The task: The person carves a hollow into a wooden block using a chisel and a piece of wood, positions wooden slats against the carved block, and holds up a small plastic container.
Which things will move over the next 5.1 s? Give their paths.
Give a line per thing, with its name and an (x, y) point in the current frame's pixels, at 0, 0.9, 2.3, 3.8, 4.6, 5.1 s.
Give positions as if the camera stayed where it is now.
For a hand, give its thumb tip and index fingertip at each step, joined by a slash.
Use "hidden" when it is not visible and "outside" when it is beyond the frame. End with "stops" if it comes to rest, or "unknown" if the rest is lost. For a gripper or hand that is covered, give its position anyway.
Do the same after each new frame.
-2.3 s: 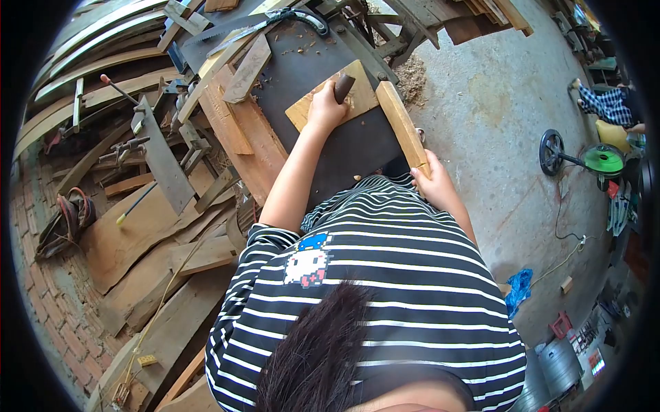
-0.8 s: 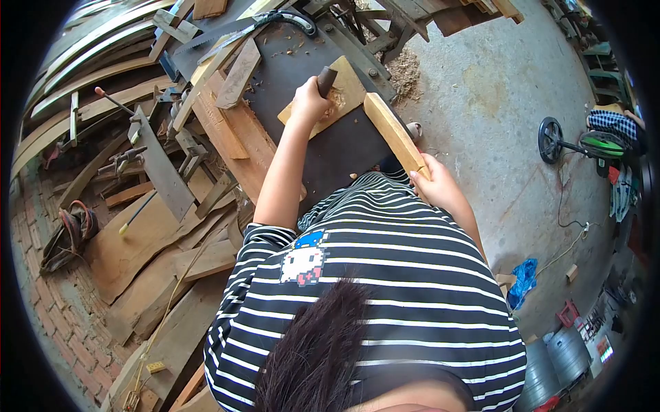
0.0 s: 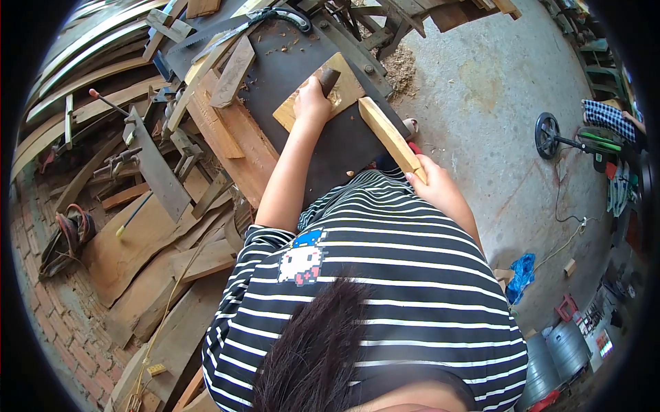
chisel with dark handle: (325, 88) (313, 86) (307, 101) (295, 103) stops
thick rectangular wooden stick: (392, 139) (387, 134) (385, 127) (378, 125) stops
left hand: (323, 98)/(316, 87) (319, 94)/(309, 84) (323, 99)/(308, 91) (313, 103)/(292, 102) stops
right hand: (408, 172)/(413, 160) (406, 166)/(409, 155) (402, 162)/(404, 150) (329, 107)/(320, 95) (332, 101)/(327, 94) (331, 101)/(330, 99)

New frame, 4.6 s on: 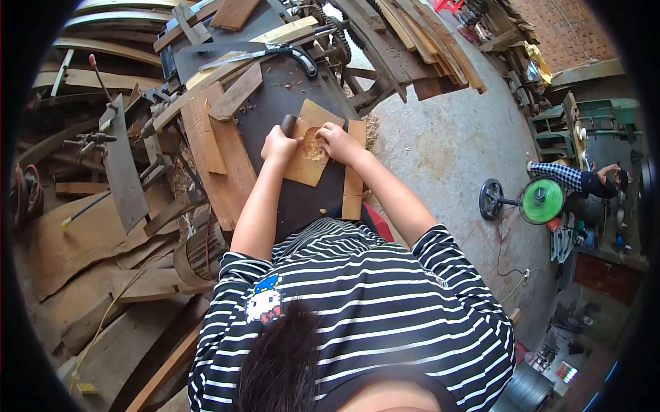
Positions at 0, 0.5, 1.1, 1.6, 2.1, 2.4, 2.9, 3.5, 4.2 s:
chisel with dark handle: (286, 134) (288, 135) (285, 132) (284, 133) (284, 132) (284, 133) (285, 133) (266, 122) (208, 220)
thick rectangular wooden stick: (355, 171) (355, 171) (355, 171) (355, 171) (355, 171) (355, 171) (355, 171) (357, 165) (332, 225)
wooden block with carved hollow: (311, 144) (312, 145) (305, 145) (306, 145) (306, 146) (308, 146) (312, 145) (298, 127) (298, 127)
left hand: (303, 138)/(283, 135) (302, 138)/(283, 135) (301, 137)/(282, 134) (301, 138)/(282, 133) (300, 138)/(282, 133) (300, 138)/(282, 134) (302, 139)/(283, 133) (279, 120)/(263, 120) (196, 188)/(195, 196)
right hand: (321, 142)/(317, 135) (318, 143)/(318, 141) (314, 140)/(315, 137) (317, 148)/(315, 145) (319, 148)/(319, 146) (321, 149)/(320, 146) (336, 194)/(334, 191) (351, 200)/(371, 177) (369, 231)/(350, 210)

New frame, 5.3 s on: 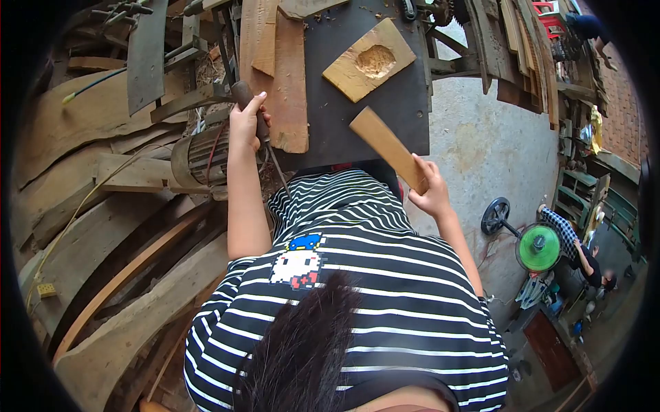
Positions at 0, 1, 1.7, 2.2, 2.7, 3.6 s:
chisel with dark handle: (261, 131) (328, 98) (325, 65) (317, 60) hidden hidden
thick rectangular wooden stick: (391, 150) (352, 101) (329, 71) stops
left hand: (264, 93)/(258, 99) (341, 85)/(351, 73) (340, 57)/(311, 36) (336, 68)/(308, 39) (327, 73)/(305, 41) (327, 74)/(307, 42)
right hand: (413, 192)/(412, 157) (360, 157)/(375, 118) (402, 196)/(406, 189) (391, 215)/(395, 209) (379, 250)/(383, 243) (402, 299)/(403, 283)

